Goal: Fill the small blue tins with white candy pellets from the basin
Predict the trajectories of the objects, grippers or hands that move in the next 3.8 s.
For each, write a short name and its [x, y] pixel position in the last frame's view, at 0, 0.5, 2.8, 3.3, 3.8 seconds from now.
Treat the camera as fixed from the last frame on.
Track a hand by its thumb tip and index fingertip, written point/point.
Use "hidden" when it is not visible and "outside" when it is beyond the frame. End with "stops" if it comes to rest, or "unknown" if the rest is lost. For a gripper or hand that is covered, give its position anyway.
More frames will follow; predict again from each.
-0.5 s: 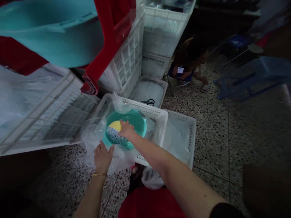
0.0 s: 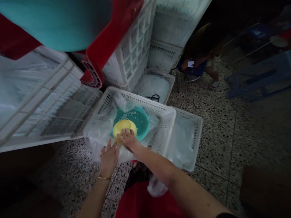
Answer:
yellow plastic bowl: [125, 130] [209, 123] [179, 151] [210, 153] [134, 119]
clear plastic bag: [173, 157] [181, 159] [194, 161] [176, 174] [171, 173]
left hand: [117, 148]/[116, 143] [187, 159]/[174, 139] [184, 134]/[181, 133] [174, 163]/[159, 143] [154, 171]/[157, 167]
right hand: [123, 138]/[117, 134] [211, 136]/[228, 128] [191, 158]/[184, 149] [243, 168]/[219, 145] [139, 129]/[140, 112]

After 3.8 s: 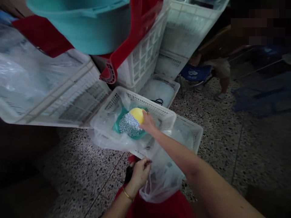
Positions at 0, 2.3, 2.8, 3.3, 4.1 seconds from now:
yellow plastic bowl: [136, 117] hidden [165, 153] [190, 163] [140, 116]

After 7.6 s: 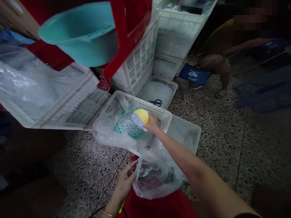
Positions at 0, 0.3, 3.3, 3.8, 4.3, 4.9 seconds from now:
yellow plastic bowl: [141, 118] [136, 119] [47, 100] [47, 100] [47, 100] hidden
teal basin with handles: [130, 124] [130, 124] [131, 126] [97, 162] outside outside
clear plastic bag: [158, 171] [155, 170] [161, 162] [161, 162] hidden hidden
left hand: [138, 171]/[138, 161] [136, 169]/[136, 160] [115, 123]/[114, 123] [29, 186]/[42, 183] outside outside
right hand: [145, 126]/[148, 113] [138, 128]/[137, 115] unknown

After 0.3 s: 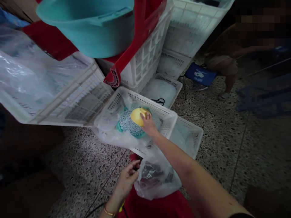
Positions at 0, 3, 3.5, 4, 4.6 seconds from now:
yellow plastic bowl: [139, 117] [45, 92] [45, 92] [45, 92] hidden
teal basin with handles: [132, 122] [134, 124] [103, 165] outside outside
clear plastic bag: [159, 172] [166, 164] [166, 164] hidden hidden
left hand: [141, 171]/[140, 161] [118, 121]/[116, 121] [26, 193]/[40, 187] outside outside

